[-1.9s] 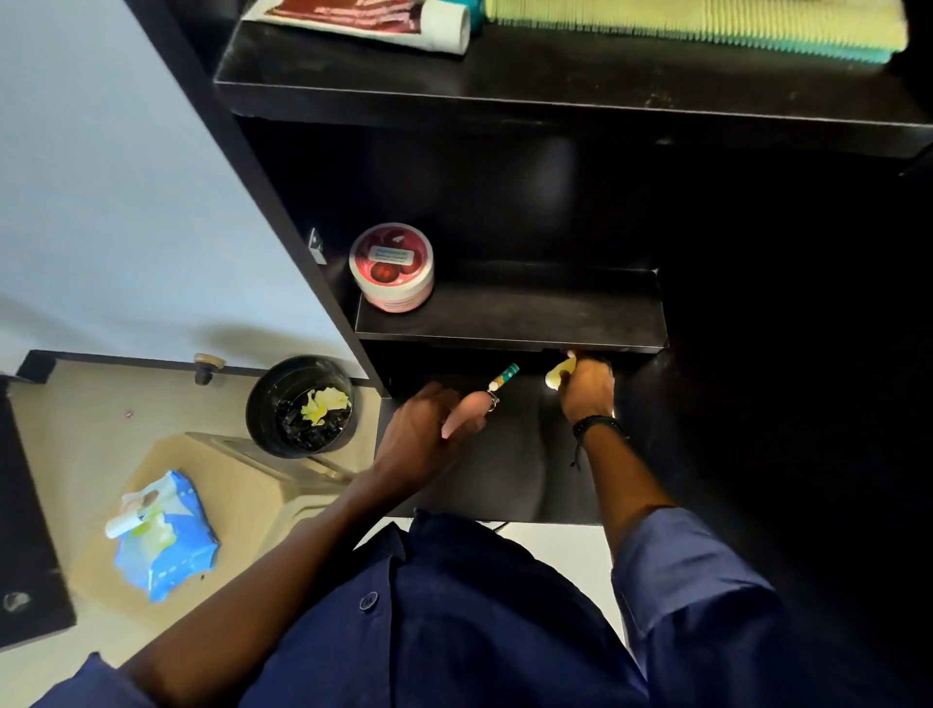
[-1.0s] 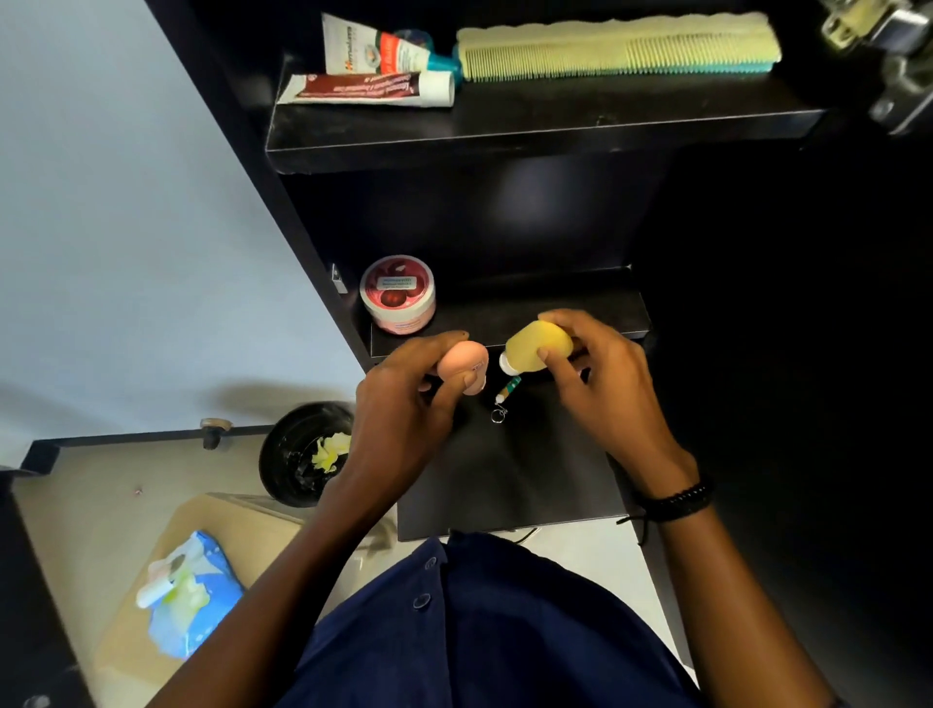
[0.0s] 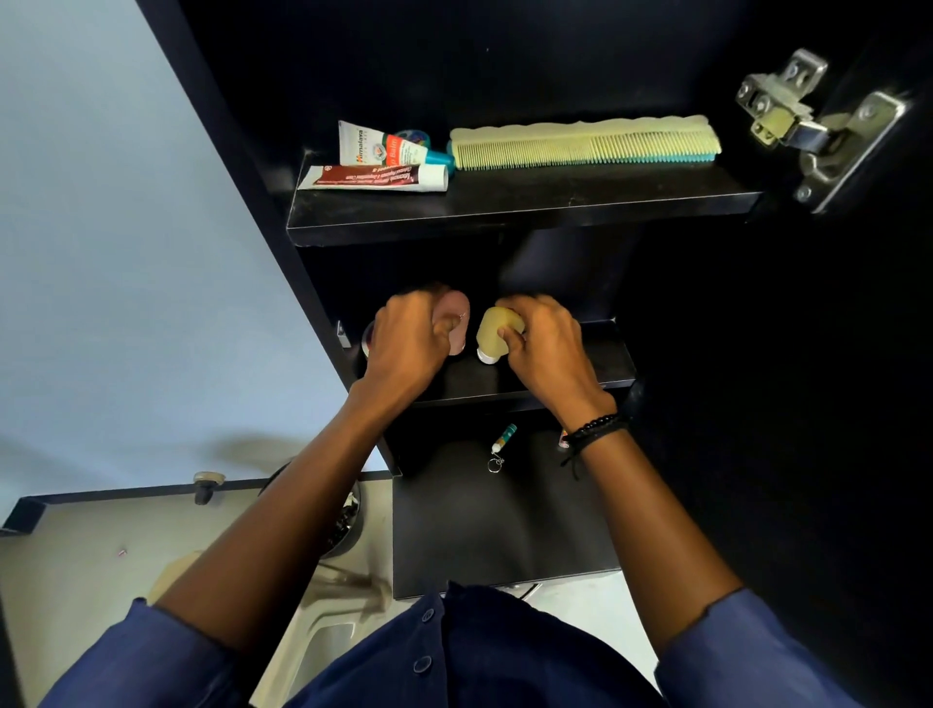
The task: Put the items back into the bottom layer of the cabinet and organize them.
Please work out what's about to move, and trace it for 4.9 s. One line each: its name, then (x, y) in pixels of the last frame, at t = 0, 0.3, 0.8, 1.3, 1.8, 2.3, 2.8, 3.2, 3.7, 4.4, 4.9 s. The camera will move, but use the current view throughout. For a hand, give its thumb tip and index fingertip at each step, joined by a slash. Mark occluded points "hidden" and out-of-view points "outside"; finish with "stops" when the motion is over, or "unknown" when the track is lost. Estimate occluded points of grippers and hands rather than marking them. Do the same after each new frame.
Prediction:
yellow squeeze bottle: (497, 331) (491, 330) (478, 324) stops
green tube keychain: (503, 439) (503, 439) (503, 439) (503, 439) (503, 439) (503, 439) (495, 454) (480, 472) (470, 469) (450, 473) (422, 413)
small orange-capped tube: (563, 441) (563, 441) (563, 441) (563, 441) (563, 441) (563, 441) (563, 441) (563, 441) (571, 420) (495, 461) (478, 392)
left hand: (449, 318)/(447, 295) (445, 315)/(444, 294) (438, 315)/(442, 290) (449, 322)/(446, 286) (491, 417)/(495, 392) (468, 517)/(456, 470) (458, 521)/(443, 481) (476, 493)/(474, 449) (464, 476)/(459, 461) (452, 483)/(448, 468) (429, 429)/(429, 407)
right hand: (504, 329)/(499, 299) (497, 325)/(492, 296) (487, 314)/(476, 289) (497, 319)/(496, 285) (530, 414)/(532, 401) (496, 480)/(496, 449) (496, 471)/(497, 462) (485, 491)/(484, 465) (552, 449)/(566, 425) (491, 485)/(491, 468) (452, 402)/(447, 385)

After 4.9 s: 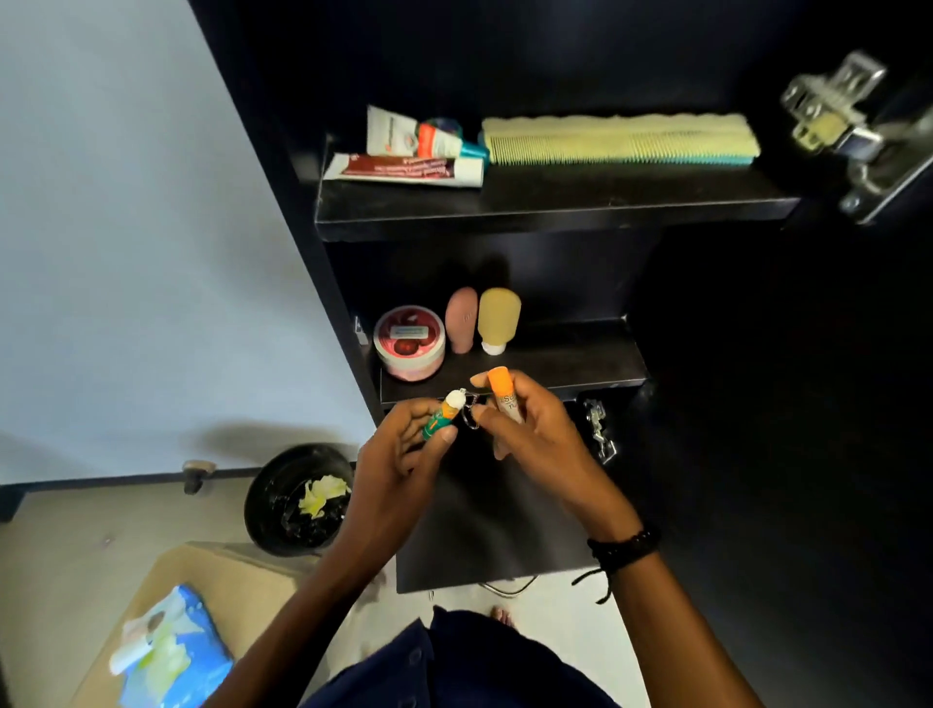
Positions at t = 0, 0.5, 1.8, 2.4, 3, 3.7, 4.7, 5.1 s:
green tube keychain: (443, 415) (460, 253) (505, 154) stops
small orange-capped tube: (504, 396) (534, 241) (582, 85) (546, 98) outside hidden hidden hidden
left hand: (451, 431)/(451, 409) (463, 278)/(453, 214) (438, 179)/(429, 132) (475, 173)/(465, 104) outside unknown
right hand: (475, 404)/(468, 386) (471, 233)/(474, 237) (548, 102)/(583, 71) (534, 117)/(550, 80) outside unknown

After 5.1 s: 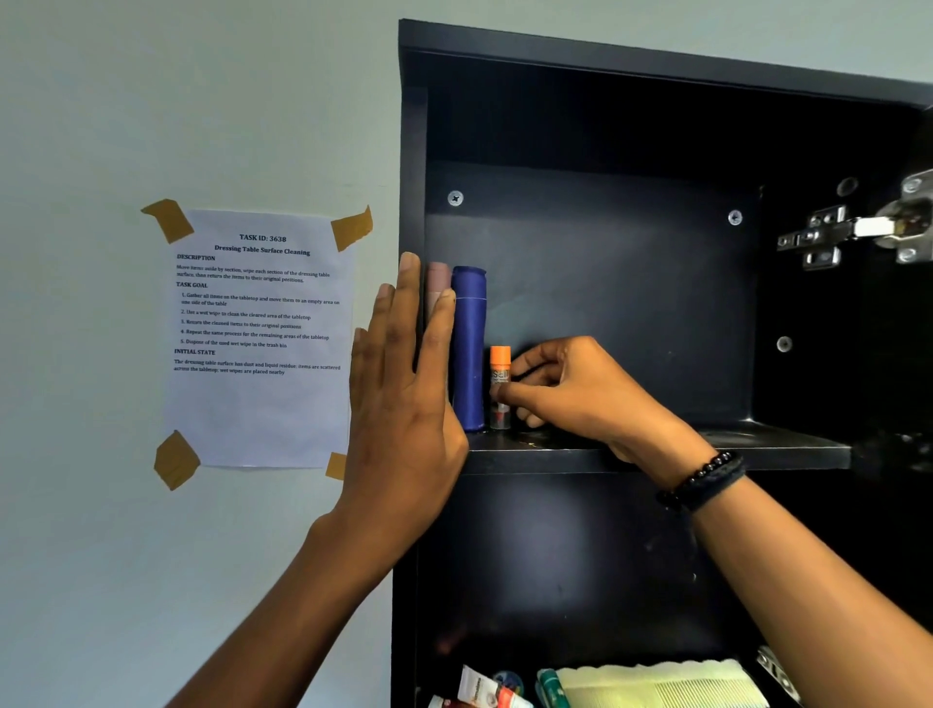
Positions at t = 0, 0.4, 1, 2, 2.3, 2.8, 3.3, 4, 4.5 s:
black cabinet door: (913, 453) (913, 453) (913, 453) (913, 453) (913, 453) hidden hidden outside outside
left hand: (451, 382)/(439, 291) (444, 384)/(443, 293) (452, 411)/(449, 321) outside unknown
right hand: (490, 393)/(507, 385) (491, 385)/(513, 378) (511, 395)/(537, 362) outside unknown

